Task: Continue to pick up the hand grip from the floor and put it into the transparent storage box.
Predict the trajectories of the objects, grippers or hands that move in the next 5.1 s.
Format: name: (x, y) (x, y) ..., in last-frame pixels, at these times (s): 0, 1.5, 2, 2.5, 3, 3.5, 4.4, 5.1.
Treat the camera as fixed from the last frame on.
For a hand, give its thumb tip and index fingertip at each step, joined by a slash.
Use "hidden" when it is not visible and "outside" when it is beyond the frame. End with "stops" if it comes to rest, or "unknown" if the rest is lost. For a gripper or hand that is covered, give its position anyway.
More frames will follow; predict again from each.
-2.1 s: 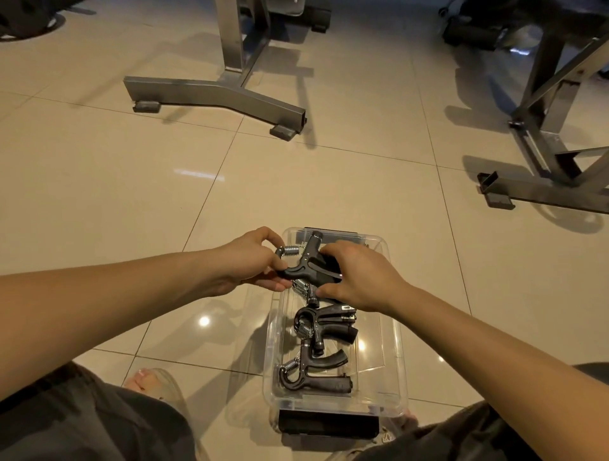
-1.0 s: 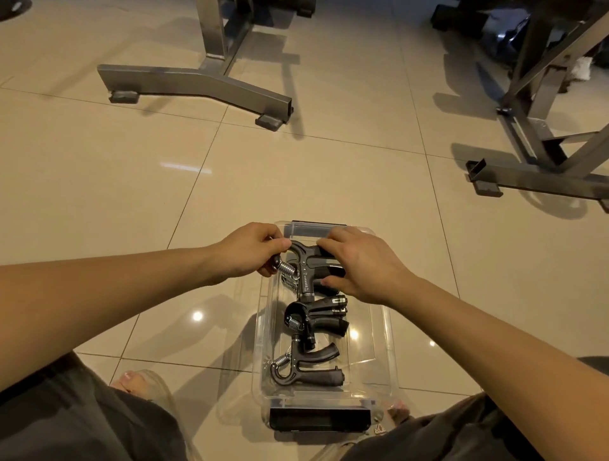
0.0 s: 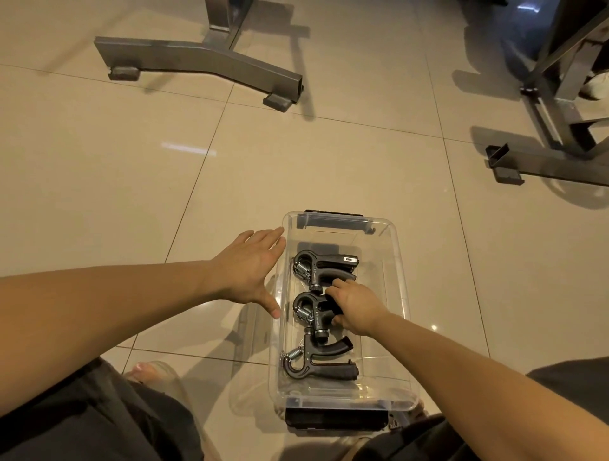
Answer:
left hand: (285, 315)/(285, 233) (254, 299)/(258, 231) outside outside outside outside outside outside
right hand: (335, 318)/(329, 294) (290, 274)/(312, 247) outside/(25, 292) outside outside outside outside outside

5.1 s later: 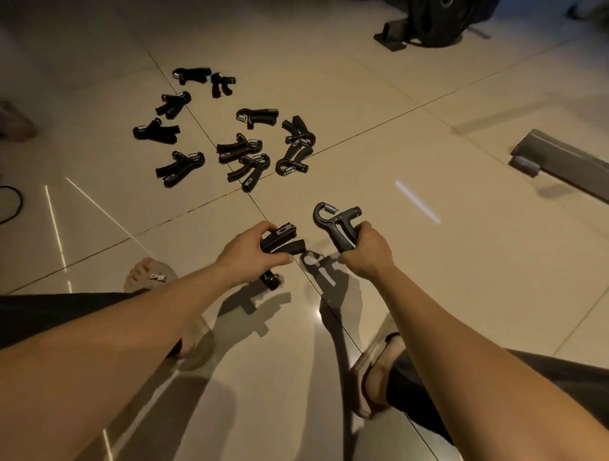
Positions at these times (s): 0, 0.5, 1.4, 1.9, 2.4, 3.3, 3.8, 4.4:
black hand grip: (338, 225) (441, 283) outside outside outside outside outside outside
black hand grip: (276, 251) (327, 337) outside outside outside outside outside outside
left hand: (294, 255)/(281, 231) (398, 358)/(347, 284) unknown
right hand: (342, 259)/(355, 238) (469, 355)/(475, 297) unknown

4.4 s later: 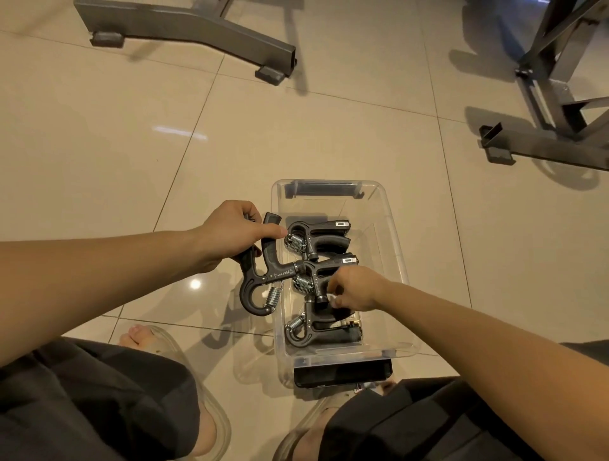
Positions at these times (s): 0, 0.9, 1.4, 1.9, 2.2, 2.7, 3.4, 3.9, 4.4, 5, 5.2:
black hand grip: (265, 268) (316, 178) (303, 189) (311, 201) (319, 218) (322, 244) (309, 238) (311, 236) (308, 248) hidden hidden
left hand: (288, 231)/(262, 227) (292, 203)/(287, 191) (276, 170)/(287, 174) (295, 174)/(300, 179) (287, 207)/(283, 202) (286, 268)/(282, 192) (287, 267)/(284, 189) (285, 268)/(283, 191) (247, 275)/(237, 206) outside outside
right hand: (331, 302)/(329, 290) (332, 196)/(328, 199) (333, 183)/(335, 169) (325, 220)/(328, 181) (337, 234)/(340, 201) (337, 256)/(335, 231) (329, 241)/(326, 217) (321, 235)/(331, 217) (298, 192)/(310, 209) outside outside

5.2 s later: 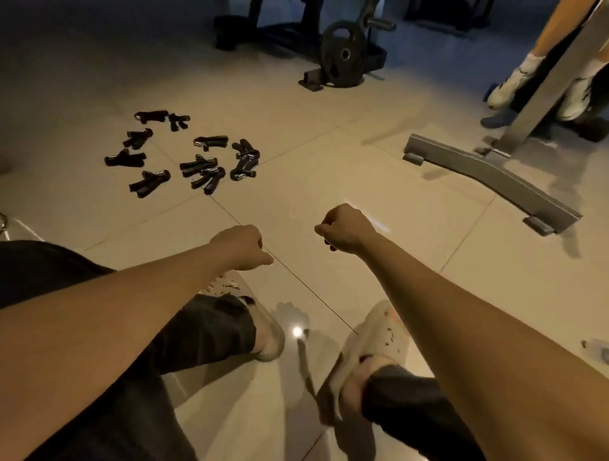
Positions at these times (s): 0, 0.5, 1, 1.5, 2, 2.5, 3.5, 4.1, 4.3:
black hand grip: (244, 168) (244, 168) (244, 168) (242, 169) (242, 176) (248, 178) (322, 164) (542, 324) outside
black hand grip: (209, 180) (209, 180) (209, 180) (214, 176) (210, 176) (209, 179) (269, 169) (450, 287) (557, 345)
left hand: (273, 258)/(258, 250) (205, 182)/(193, 181) (209, 167)/(195, 167) (221, 184)/(204, 180) (213, 183)/(202, 179) (215, 182)/(202, 183) (271, 185)/(257, 167) (447, 315)/(435, 286) (558, 383)/(531, 339)
right hand: (323, 229)/(329, 237) (253, 169)/(259, 175) (252, 155)/(249, 153) (254, 168)/(244, 157) (255, 176)/(249, 166) (251, 184)/(260, 177) (327, 176)/(340, 167) (548, 347)/(567, 334) outside

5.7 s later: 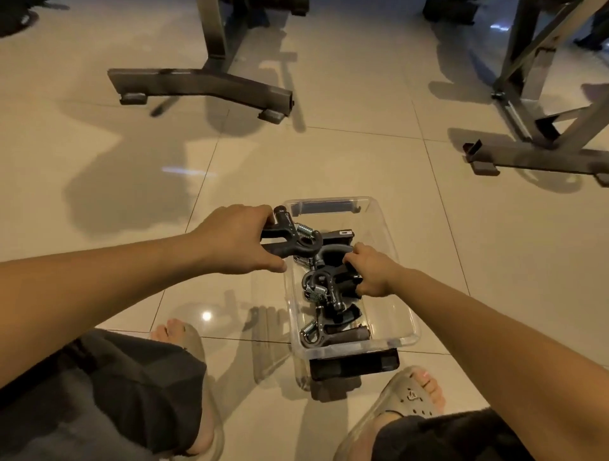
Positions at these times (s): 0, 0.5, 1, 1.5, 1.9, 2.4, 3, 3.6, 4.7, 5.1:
black hand grip: (290, 239) (286, 227) (292, 234) (316, 219) (340, 224) (330, 224) (334, 230) (323, 230) (323, 319) (324, 322)
left hand: (290, 263)/(274, 229) (287, 254)/(270, 226) (292, 261)/(277, 233) (320, 246)/(304, 224) (332, 221)/(313, 214) (320, 221)/(315, 213) (310, 228)/(316, 214) (305, 213)/(300, 222) (299, 298)/(293, 233) (298, 299)/(293, 235)
right hand: (355, 289)/(346, 264) (346, 289)/(337, 263) (346, 287)/(339, 260) (346, 227)/(344, 231) (360, 209)/(360, 213) (337, 201)/(339, 208) (335, 246)/(332, 253) (328, 246)/(331, 237) (340, 339)/(335, 311) (346, 338)/(331, 308)

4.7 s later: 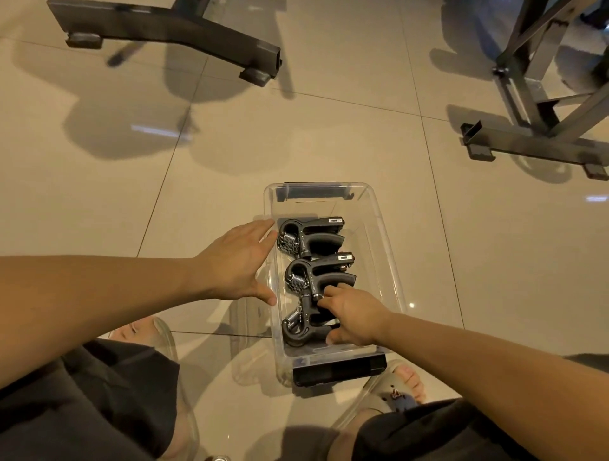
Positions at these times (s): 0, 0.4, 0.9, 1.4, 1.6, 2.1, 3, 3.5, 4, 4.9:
left hand: (284, 303)/(279, 225) (284, 304)/(279, 227) (264, 306)/(269, 236) (111, 312)/(111, 259) outside outside outside outside outside outside
right hand: (326, 340)/(321, 308) (331, 337)/(317, 303) (329, 315)/(321, 288) (165, 286)/(183, 249) (27, 292)/(56, 253) outside outside outside outside outside

